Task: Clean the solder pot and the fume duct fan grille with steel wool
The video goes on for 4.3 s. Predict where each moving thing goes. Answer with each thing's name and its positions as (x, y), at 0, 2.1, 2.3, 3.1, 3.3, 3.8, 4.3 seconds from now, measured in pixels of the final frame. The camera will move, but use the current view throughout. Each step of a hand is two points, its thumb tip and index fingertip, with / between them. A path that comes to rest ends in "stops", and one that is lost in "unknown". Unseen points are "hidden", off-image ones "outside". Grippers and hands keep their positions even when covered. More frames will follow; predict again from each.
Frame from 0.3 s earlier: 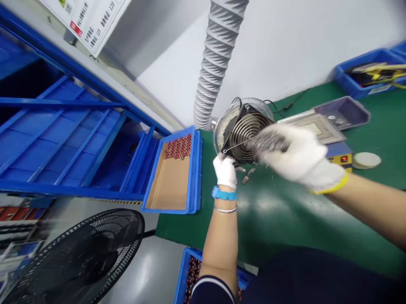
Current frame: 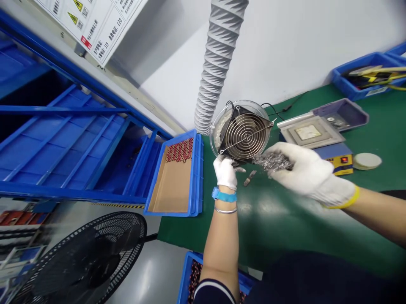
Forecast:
steel wool wad: (273, 161) (252, 161) (255, 156) (262, 149) (261, 141) (263, 131) (260, 150)
fume duct fan with wire grille and clear hood: (244, 135) (238, 133) (238, 132) (235, 134) (235, 133) (234, 136) (236, 137)
left hand: (235, 157)/(232, 154) (233, 155)/(230, 153) (233, 154)/(229, 154) (231, 159)/(229, 155) (230, 159)/(228, 156) (229, 161)/(226, 160) (229, 162)/(226, 161)
right hand: (267, 169)/(260, 159) (253, 156)/(250, 146) (256, 153)/(255, 143) (259, 151)/(253, 139) (261, 146)/(257, 135) (260, 143)/(258, 135) (257, 150)/(255, 140)

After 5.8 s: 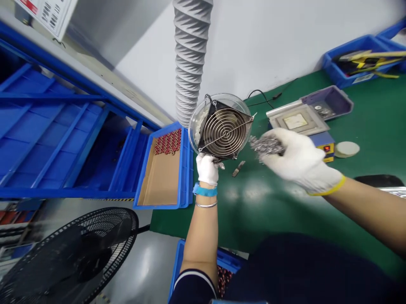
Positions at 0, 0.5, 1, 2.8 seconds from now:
steel wool wad: (268, 146) (282, 155) (276, 130) (249, 137)
left hand: (217, 157)/(212, 155) (216, 158)/(211, 156) (218, 157)/(213, 156) (224, 152)/(219, 155)
right hand: (258, 153)/(257, 144) (271, 157)/(274, 151) (268, 135)/(268, 120) (244, 131)/(248, 126)

